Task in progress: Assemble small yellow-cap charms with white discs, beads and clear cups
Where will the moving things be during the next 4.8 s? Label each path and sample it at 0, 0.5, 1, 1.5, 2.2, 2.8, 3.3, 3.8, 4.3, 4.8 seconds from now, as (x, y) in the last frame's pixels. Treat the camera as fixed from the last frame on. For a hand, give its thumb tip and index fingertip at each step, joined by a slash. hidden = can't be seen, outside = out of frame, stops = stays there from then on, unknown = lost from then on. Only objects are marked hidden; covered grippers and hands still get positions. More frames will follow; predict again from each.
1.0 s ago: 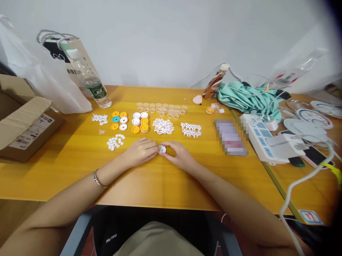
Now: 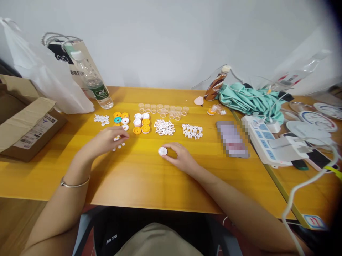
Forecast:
small white disc: hidden hidden (118, 142) (137, 146) (165, 151) hidden hidden hidden hidden hidden
left hand: (129, 139)/(131, 139) (118, 144)/(118, 143) (120, 142)/(120, 143) (166, 152)/(169, 151) (166, 156)/(167, 149) (165, 156)/(167, 149) (165, 156)/(167, 149) (165, 156)/(167, 149) (166, 156)/(168, 150) (164, 146)/(166, 146)
right hand: (164, 155)/(162, 148) (164, 156)/(163, 148) (165, 155)/(164, 147) (169, 153)/(166, 148) (171, 152)/(168, 153) (171, 154)/(167, 153) (172, 155)/(167, 155) (172, 155)/(167, 155) (169, 157)/(167, 155) (166, 157)/(167, 144)

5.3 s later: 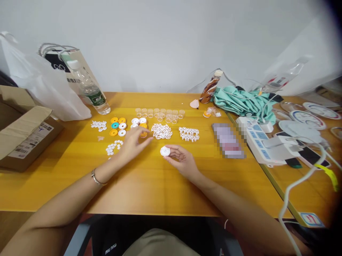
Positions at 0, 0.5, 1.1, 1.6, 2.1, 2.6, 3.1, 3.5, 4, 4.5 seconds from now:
white round base: (165, 151) (165, 152) (169, 151) (170, 153) (170, 150) (167, 155) (165, 157) stops
yellow round cap: (143, 134) (143, 133) (159, 147) (163, 151) (150, 151) (150, 160) (153, 162) (150, 162) stops
left hand: (152, 140)/(150, 135) (146, 135)/(143, 135) (155, 148)/(161, 138) (161, 155)/(167, 146) (151, 150)/(155, 151) (161, 158)/(162, 154) (161, 159)/(161, 156) (160, 162)/(163, 158) (159, 162)/(161, 161) (157, 165)/(162, 163)
right hand: (164, 158)/(164, 147) (164, 159)/(164, 148) (169, 161)/(170, 147) (168, 162)/(168, 147) (170, 158)/(170, 142) (166, 163)/(164, 149) (163, 165)/(162, 152) stops

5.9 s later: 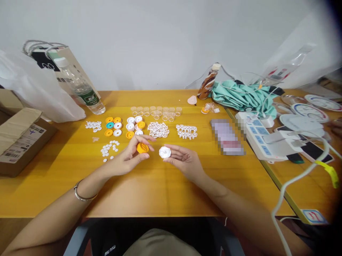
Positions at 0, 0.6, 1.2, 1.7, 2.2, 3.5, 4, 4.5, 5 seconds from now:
white round base: (165, 152) (164, 152) (162, 154) (161, 156) (162, 157) (163, 157) (163, 159) stops
yellow round cap: (143, 148) (144, 151) (152, 154) (154, 157) (155, 157) (159, 157) (159, 159) (159, 161) (160, 162)
left hand: (147, 153)/(150, 146) (148, 153)/(147, 148) (154, 159)/(154, 151) (154, 159)/(160, 153) (153, 160)/(158, 155) (156, 163)/(162, 153) (157, 165)/(161, 156) stops
right hand: (164, 161)/(163, 146) (164, 159)/(164, 145) (162, 162)/(160, 149) (161, 163)/(158, 150) (161, 164)/(159, 150) (161, 165)/(158, 149) (160, 166)/(157, 152) stops

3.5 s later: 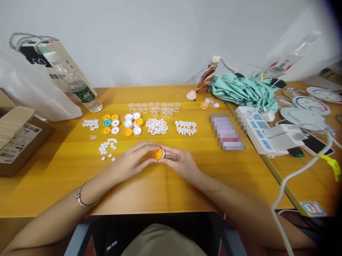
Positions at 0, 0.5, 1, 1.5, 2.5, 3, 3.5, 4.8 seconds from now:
white red-dotted bead block: hidden hidden hidden hidden hidden hidden (179, 133) (143, 135)
left hand: (154, 160)/(161, 149) (156, 162)/(159, 152) (155, 164)/(160, 154) (155, 164)/(161, 153) (157, 160)/(162, 151) (155, 158)/(159, 148) (156, 161)/(161, 149) (144, 138)/(147, 136)
right hand: (160, 162)/(157, 145) (159, 163)/(156, 149) (159, 164)/(155, 149) (159, 164)/(158, 150) (158, 159)/(157, 149) (180, 132)/(182, 130) (177, 135)/(178, 136) (166, 134)/(164, 131)

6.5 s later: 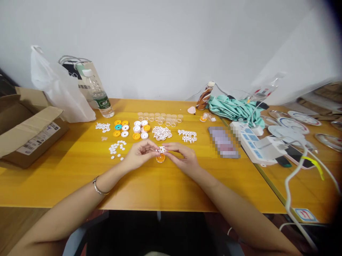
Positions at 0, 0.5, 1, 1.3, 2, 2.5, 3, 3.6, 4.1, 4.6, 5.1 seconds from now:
white red-dotted bead block: (161, 149) (160, 155) (162, 156) (162, 153) (162, 157) (163, 154) (162, 150) stops
white red-dotted ring piece: (163, 149) (161, 155) (164, 156) (163, 153) (163, 157) (164, 154) (163, 150) stops
white red-dotted ring piece: hidden hidden hidden hidden hidden hidden hidden (169, 135) (170, 145) stops
left hand: (159, 154)/(157, 150) (158, 157)/(156, 154) (160, 159)/(158, 156) (160, 156)/(158, 152) (160, 158)/(158, 158) (158, 158)/(162, 155) (158, 155)/(160, 153) (156, 152)/(157, 150) stops
right hand: (166, 155)/(164, 150) (165, 158)/(161, 156) (163, 160)/(164, 154) (163, 160)/(164, 152) (163, 160)/(167, 156) (164, 153)/(164, 152) (163, 149)/(165, 153) (172, 139)/(169, 136) (171, 146)/(173, 147) (169, 146)/(170, 141) (168, 148)/(167, 142)

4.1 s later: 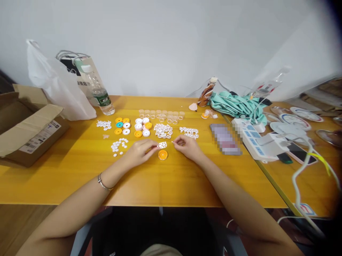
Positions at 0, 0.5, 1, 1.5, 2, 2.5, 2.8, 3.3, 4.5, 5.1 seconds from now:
white red-dotted bead block: (162, 145) (163, 146) (163, 147) (164, 148) (165, 150) (165, 152) (165, 149) (159, 143) (163, 149) (164, 151)
white red-dotted ring piece: (173, 142) (171, 142) (171, 143) (166, 148) (166, 149) (166, 152) (166, 149) (160, 143) (163, 149) (164, 151)
left hand: (158, 149)/(159, 148) (159, 150)/(159, 149) (159, 151)/(160, 149) (160, 151)/(160, 150) (161, 153)/(161, 152) (164, 154)/(166, 150) (163, 151)/(165, 148) (160, 145)/(162, 139) (163, 150)/(165, 150) (163, 152)/(166, 152)
right hand: (173, 144)/(175, 144) (172, 144)/(172, 139) (170, 145)/(169, 139) (166, 150)/(164, 146) (165, 153)/(166, 146) (163, 156)/(169, 147) (164, 153)/(170, 143) (163, 160)/(166, 144) (161, 156)/(162, 150) (161, 159)/(162, 151)

